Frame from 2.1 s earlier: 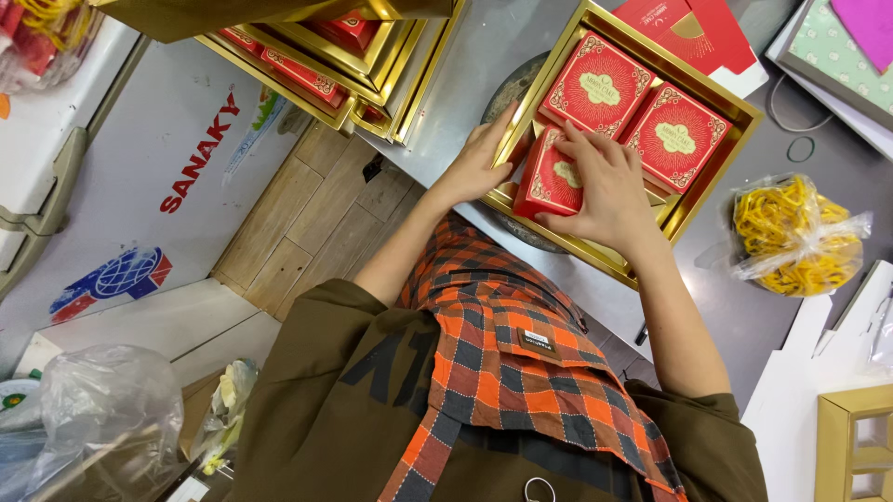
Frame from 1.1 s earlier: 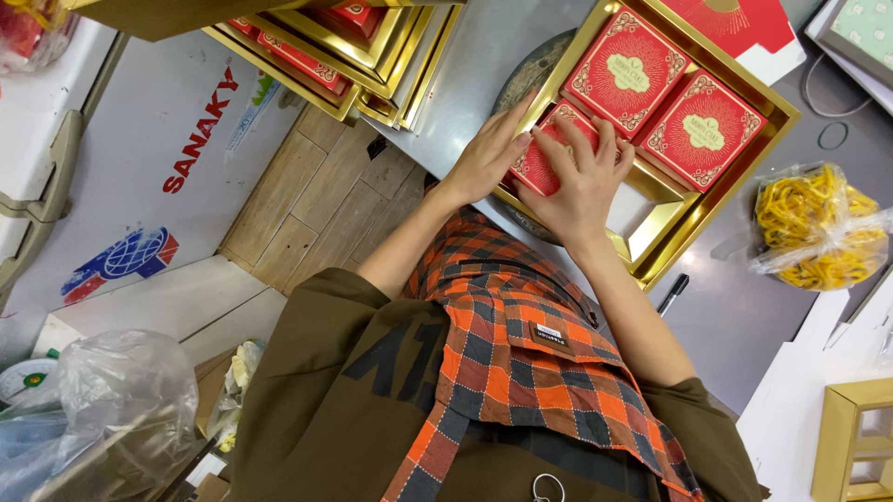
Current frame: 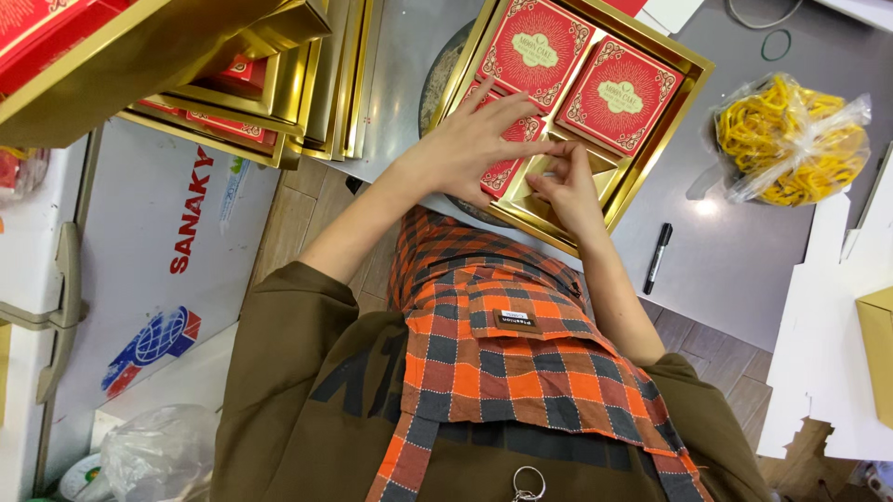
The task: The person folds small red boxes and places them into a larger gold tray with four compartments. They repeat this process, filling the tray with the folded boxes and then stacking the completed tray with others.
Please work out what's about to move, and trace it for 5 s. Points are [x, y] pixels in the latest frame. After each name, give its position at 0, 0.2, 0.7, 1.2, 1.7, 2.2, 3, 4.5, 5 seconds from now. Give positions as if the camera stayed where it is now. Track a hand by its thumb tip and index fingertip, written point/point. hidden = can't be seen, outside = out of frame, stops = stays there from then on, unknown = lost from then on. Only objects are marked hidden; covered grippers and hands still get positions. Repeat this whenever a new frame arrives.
small red mooncake box: [502, 145] [497, 145] [485, 154] [482, 154] [485, 151] [484, 169] stops
left hand: [488, 203]/[559, 142] [481, 204]/[540, 152] [475, 204]/[523, 150] [482, 210]/[532, 147] [483, 209]/[540, 147] [499, 205]/[528, 131] [521, 186]/[549, 100] [529, 160]/[546, 74] [580, 140]/outside
right hand: [530, 176]/[549, 153] [528, 178]/[549, 157] [522, 181]/[543, 158] [521, 184]/[537, 159] [515, 194]/[532, 160] [520, 180]/[544, 134] [525, 181]/[546, 137] [616, 13]/outside outside

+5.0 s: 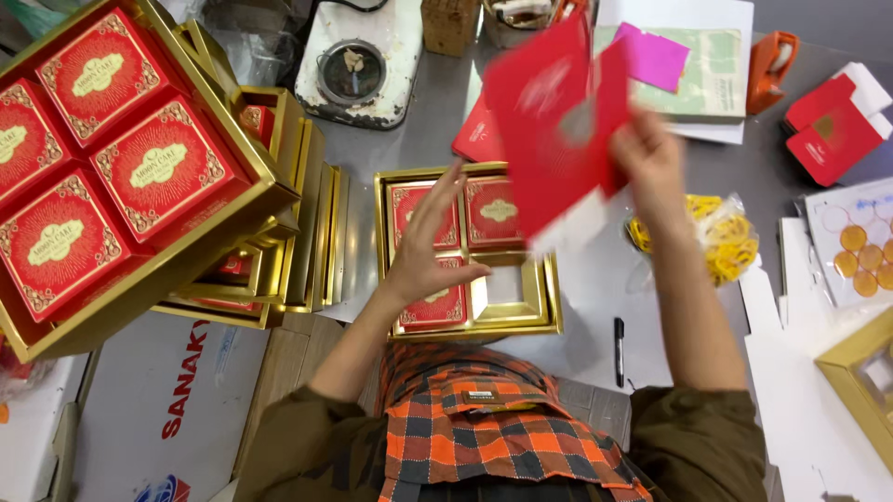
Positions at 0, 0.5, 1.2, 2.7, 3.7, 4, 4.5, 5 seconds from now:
foldable red mooncake box: [561, 132] [515, 294] [493, 252] [495, 349] [494, 281] [511, 301] [500, 318] [486, 326]
left hand: [487, 275]/[458, 183] [505, 340]/[509, 230] [463, 256]/[475, 198] [491, 271]/[506, 249] [491, 316]/[515, 314] [487, 310]/[467, 217] [476, 287]/[464, 276] [499, 292]/[513, 252]
right hand: [615, 137]/[616, 112] [550, 319]/[525, 248] [533, 243]/[538, 212] [527, 305]/[558, 246] [592, 288]/[564, 215] [543, 297]/[570, 236] [532, 299]/[574, 231] [518, 305]/[570, 228]

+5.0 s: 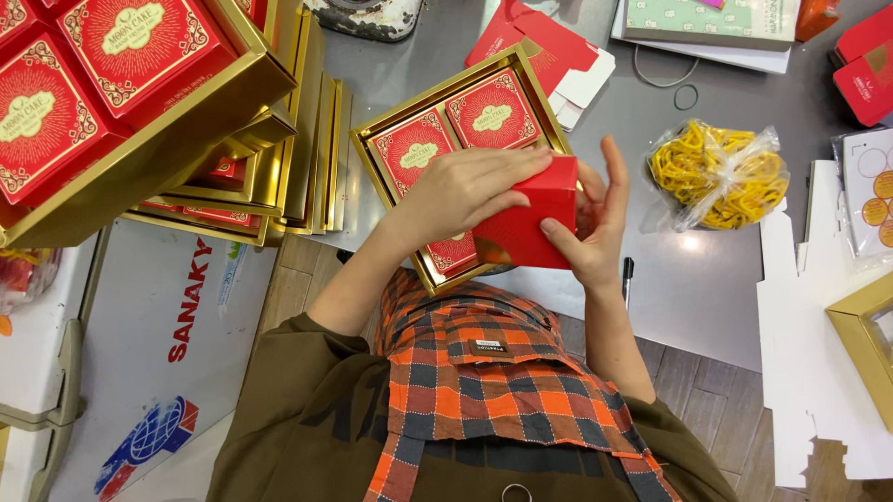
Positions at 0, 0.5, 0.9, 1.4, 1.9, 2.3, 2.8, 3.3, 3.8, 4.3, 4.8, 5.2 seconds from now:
small red mooncake box: [453, 237] [453, 237] [453, 237] [453, 237] [453, 237] [453, 237] [453, 237] [453, 237] [453, 237] [453, 237] [453, 237] [389, 214]
foldable red mooncake box: [527, 212] [527, 225] [508, 217] [517, 168] [609, 156] [568, 162] [597, 141] [545, 183] [526, 205] [509, 203] [513, 215] [522, 217]
left hand: [530, 198]/[551, 153] [521, 234]/[549, 167] [489, 253]/[503, 127] [524, 221]/[499, 195] [534, 271]/[546, 229] [512, 261]/[523, 217] [517, 229]/[529, 211] [505, 249]/[532, 213] [443, 170]/[411, 132] [447, 165]/[410, 114] [451, 170]/[407, 114] [416, 157]/[394, 137]
right hand: [545, 220]/[610, 139] [551, 223]/[595, 150] [525, 260]/[570, 202] [560, 216]/[595, 139] [596, 203]/[667, 89] [584, 214]/[564, 115] [596, 198]/[628, 86] [554, 238]/[555, 134] [538, 247]/[501, 187] [501, 241]/[477, 188] [481, 238]/[477, 186] [560, 194]/[563, 170]

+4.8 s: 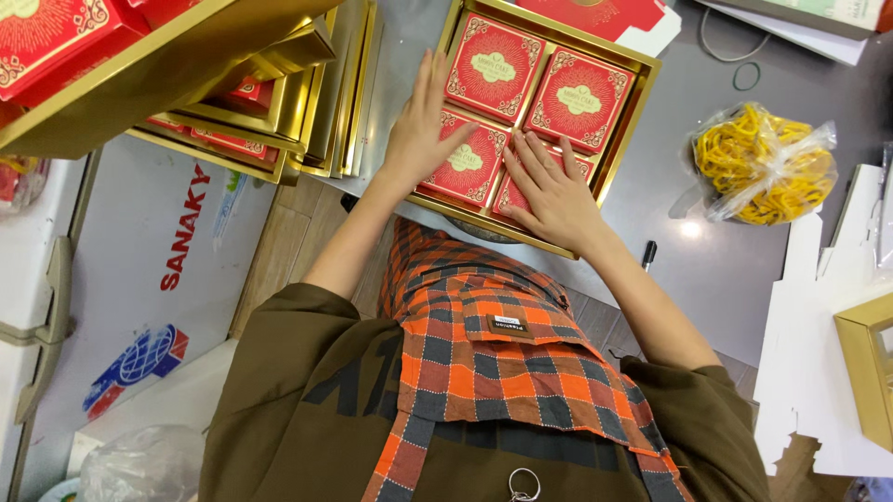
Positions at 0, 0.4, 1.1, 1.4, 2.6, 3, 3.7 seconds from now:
gold tray with red boxes: [522, 128] [520, 121] outside outside hidden hidden hidden
small red mooncake box: [463, 159] [451, 168] outside outside hidden hidden hidden
foldable red mooncake box: [541, 187] [549, 189] outside outside hidden hidden hidden
empty gold four-compartment tray: [872, 363] [872, 363] [872, 363] [872, 363] [872, 363] [862, 343] [577, 124]
left hand: [479, 127]/[438, 56] [443, 109]/[419, 82] outside outside [653, 279]/[680, 260] [659, 285]/[689, 268] [528, 157]/[488, 81]
right hand: [503, 208]/[507, 149] [594, 169]/[600, 143] outside outside [816, 334]/[873, 345] [785, 318]/[813, 326] [527, 274]/[532, 252]

